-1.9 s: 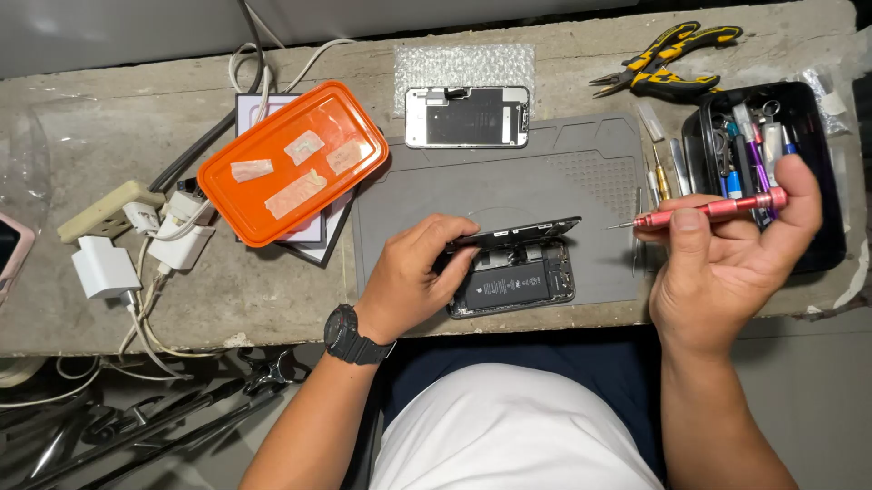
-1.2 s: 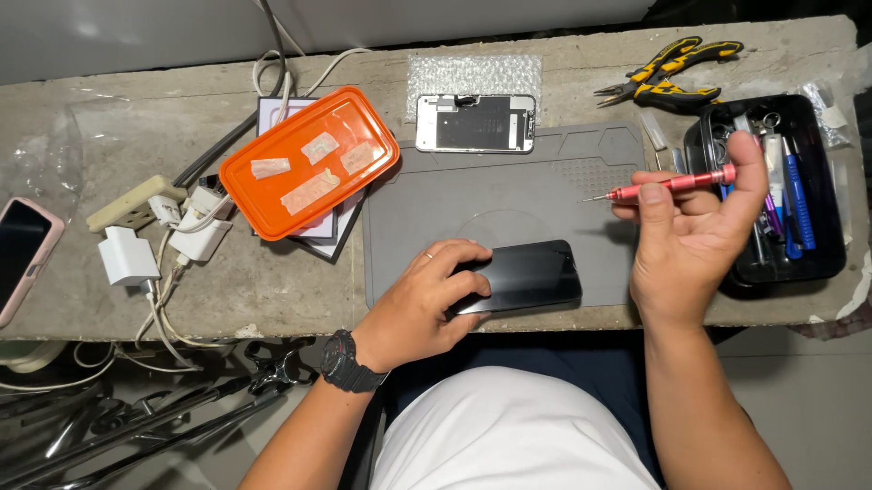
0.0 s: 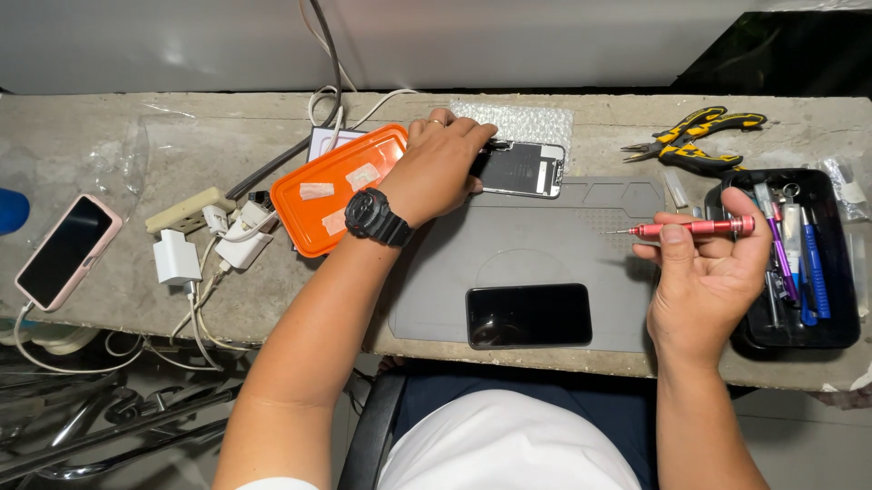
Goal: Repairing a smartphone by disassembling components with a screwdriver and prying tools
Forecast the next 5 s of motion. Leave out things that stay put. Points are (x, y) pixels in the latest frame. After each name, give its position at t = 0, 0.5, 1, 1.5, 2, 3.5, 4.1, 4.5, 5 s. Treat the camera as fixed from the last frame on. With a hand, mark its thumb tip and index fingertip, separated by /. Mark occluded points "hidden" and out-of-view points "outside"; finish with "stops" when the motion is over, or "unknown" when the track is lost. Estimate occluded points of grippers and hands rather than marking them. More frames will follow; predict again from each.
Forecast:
detached phone screen assembly: (505, 169) (515, 170) (513, 187) (512, 195) (516, 185) stops
red precision screwdriver: (687, 229) (691, 225) (676, 217) (654, 193) (621, 151) (604, 151) (583, 152) stops
left hand: (476, 187)/(492, 135) (479, 182)/(494, 142) (481, 192)/(494, 177) (479, 200)/(494, 187) (483, 192)/(498, 177) stops
right hand: (675, 221)/(726, 197) (677, 218)/(729, 194) (662, 210)/(719, 179) (642, 184)/(696, 153) (609, 148)/(659, 102) (588, 152)/(632, 112) (575, 160)/(596, 115) (575, 155)/(593, 111) (585, 150)/(596, 100)

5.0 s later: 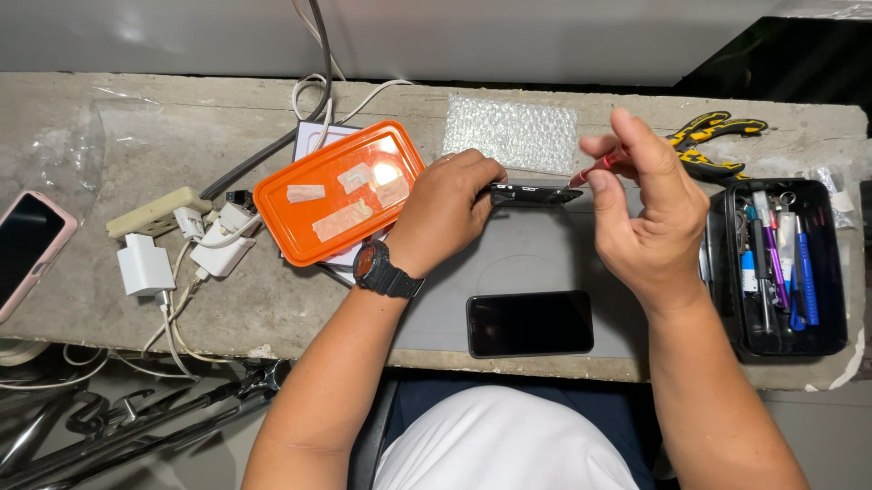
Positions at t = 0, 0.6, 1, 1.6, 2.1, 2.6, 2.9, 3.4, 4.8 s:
detached phone screen assembly: (522, 195) (522, 195) (522, 194) (521, 182) (521, 138) (520, 151) stops
red precision screwdriver: (605, 165) (607, 170) (611, 167) (685, 164) (691, 225) (682, 252) (656, 237) (699, 254) (669, 205)
left hand: (484, 198)/(499, 185) (483, 199)/(499, 184) (502, 203)/(501, 188) (496, 196)/(494, 185) (511, 138)/(519, 114) (502, 152)/(517, 122) (570, 203)/(583, 173) (648, 250)/(650, 251) (643, 173)/(627, 164)
right hand: (602, 167)/(620, 117) (596, 172)/(611, 127) (591, 173)/(613, 126) (660, 164)/(740, 120) (684, 229)/(712, 222) (663, 267)/(655, 248) (634, 267)/(619, 245) (663, 285)/(658, 280) (834, 291)/(839, 290)

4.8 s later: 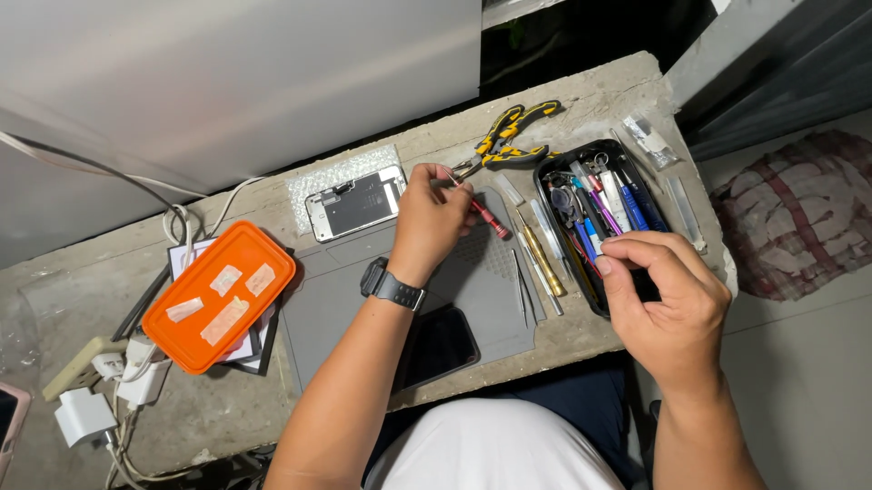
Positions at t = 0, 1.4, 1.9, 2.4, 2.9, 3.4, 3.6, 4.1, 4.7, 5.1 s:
red precision screwdriver: (481, 211) (477, 224) (477, 224) (486, 213) (464, 174) (449, 184) stops
dark metal tweezers: (522, 286) (520, 287) (604, 296) (519, 322) (532, 312) (685, 247) (675, 241) (715, 210) (670, 225) (684, 220)
left hand: (466, 185)/(452, 181) (455, 241)/(454, 222) (457, 272)/(466, 254) (476, 216)/(482, 206) (449, 183)/(452, 180) (484, 253)/(501, 239) (516, 262)/(528, 258) (533, 257)/(543, 256) (537, 263)/(541, 257) (518, 256)/(520, 248)
right hand: (609, 250)/(608, 250) (530, 311)/(528, 290) (600, 289)/(589, 277) (512, 324)/(514, 313) (527, 314)/(528, 304) (670, 245)/(662, 226) (678, 235)/(656, 230) (709, 204)/(680, 208) (652, 225)/(654, 220) (675, 212)/(670, 211)

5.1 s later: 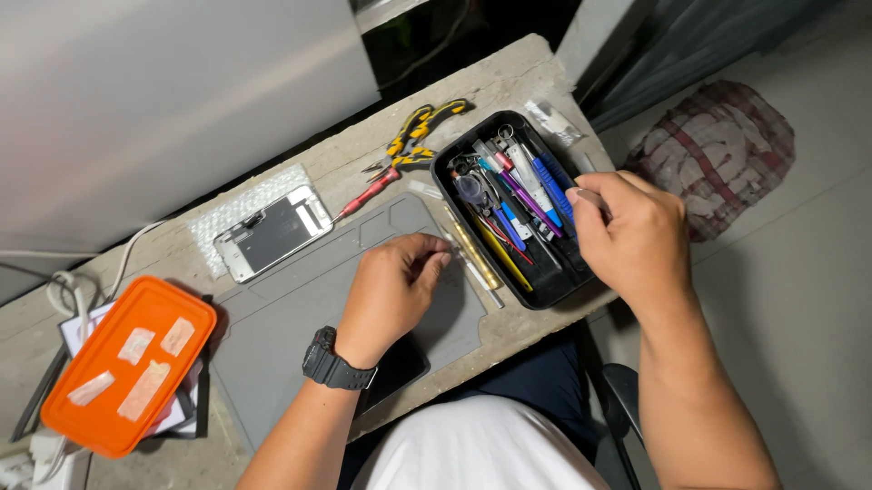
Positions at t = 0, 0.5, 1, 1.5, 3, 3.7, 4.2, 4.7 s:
black tool tray: (520, 211) (370, 266) (324, 291) (323, 287) (302, 287) (295, 291) (303, 292) (315, 286)
dark metal tweezers: (590, 199) (403, 212) (332, 241) (336, 233) (345, 286) (358, 235) (382, 225) (524, 174)
black-handled screwdriver: (525, 222) (525, 222) (525, 222) (525, 222) (352, 290) (345, 248) (364, 237) (507, 182)
left hand: (445, 258)/(447, 249) (268, 278)/(280, 254) (275, 324)/(264, 306) (271, 318)/(263, 303) (252, 327)/(238, 309) (259, 316)/(257, 307) (278, 308)/(279, 300) (296, 302)/(299, 294)
right hand: (583, 191)/(578, 190) (406, 208)/(398, 208) (325, 237)/(327, 242) (332, 234)/(324, 234) (352, 289)/(346, 283) (329, 261)/(325, 252) (347, 245)/(345, 235) (495, 182)/(500, 170)

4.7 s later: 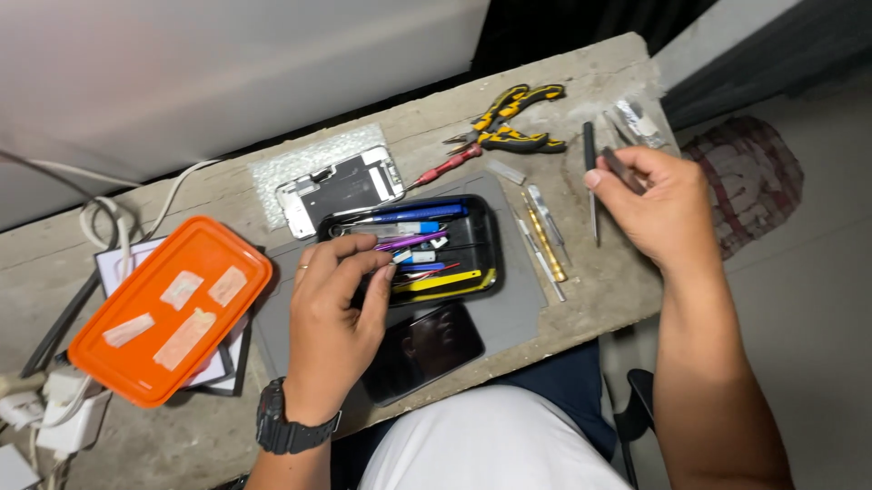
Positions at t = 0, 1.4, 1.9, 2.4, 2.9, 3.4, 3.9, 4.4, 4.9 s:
dark metal tweezers: (623, 171) (384, 281) (420, 238) (471, 229) (605, 200) (628, 198) (441, 254) (404, 277) (417, 245)
black-handled screwdriver: (591, 177) (553, 207) stops
round bluish pry pick: hidden (372, 282) (402, 249) (426, 236) (557, 192) (574, 195) stops
yellow cleaning brush: (436, 282) (436, 282) (436, 282) (436, 282) (436, 282) (436, 282) (436, 282) (436, 282) (414, 271)
left hand: (386, 267)/(390, 259) (318, 275)/(334, 262) (319, 273)/(329, 261) (341, 272)/(343, 259) (348, 263)/(350, 253) (374, 262)/(377, 254) (331, 276)/(336, 259) (330, 274)/(337, 261) (365, 286)/(365, 259)
right hand: (590, 175)/(595, 164) (390, 291)/(393, 284) (407, 247)/(389, 255) (445, 233)/(433, 239) (574, 196)/(571, 194) (594, 188)/(586, 182) (437, 254)/(422, 256) (396, 288)/(384, 280) (406, 256)/(401, 244)

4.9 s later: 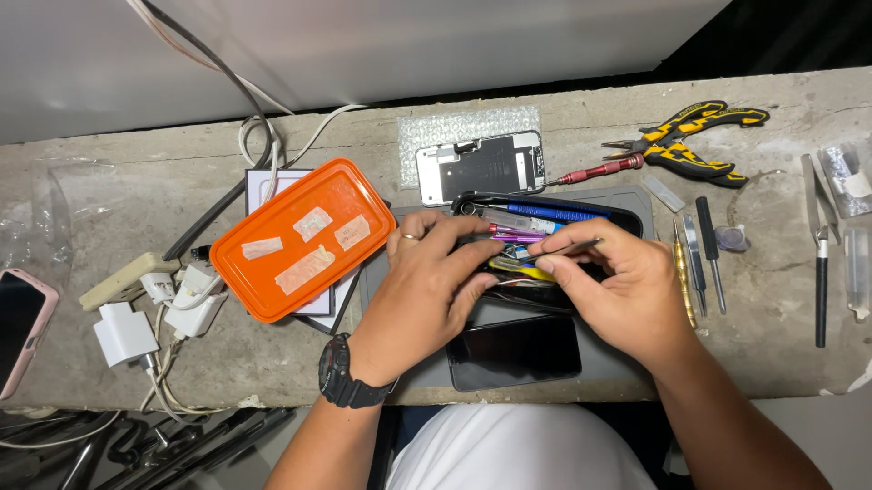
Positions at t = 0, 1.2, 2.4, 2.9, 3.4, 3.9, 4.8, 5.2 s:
dark metal tweezers: (561, 250) (658, 244) (796, 285) (585, 264) (560, 278) (534, 266) (598, 238) (625, 240)
yellow cleaning brush: (526, 269) (583, 222) (753, 236) (752, 246) stops
small metal piece: hidden hidden hidden hidden hidden (518, 252) (551, 232) (574, 237)
left hand: (491, 276)/(499, 248) (490, 243)/(495, 229) (535, 262)/(545, 258) (491, 257)/(504, 252) (493, 258)/(500, 250) (480, 249)/(490, 244) (477, 247)/(487, 242) (490, 253)/(500, 248)
right hand: (544, 258)/(545, 245) (636, 239)/(627, 230) (767, 271)/(787, 264) (587, 268)/(583, 268) (577, 274)/(578, 267) (539, 260)/(544, 254) (572, 234)/(560, 226) (590, 238)/(579, 226)

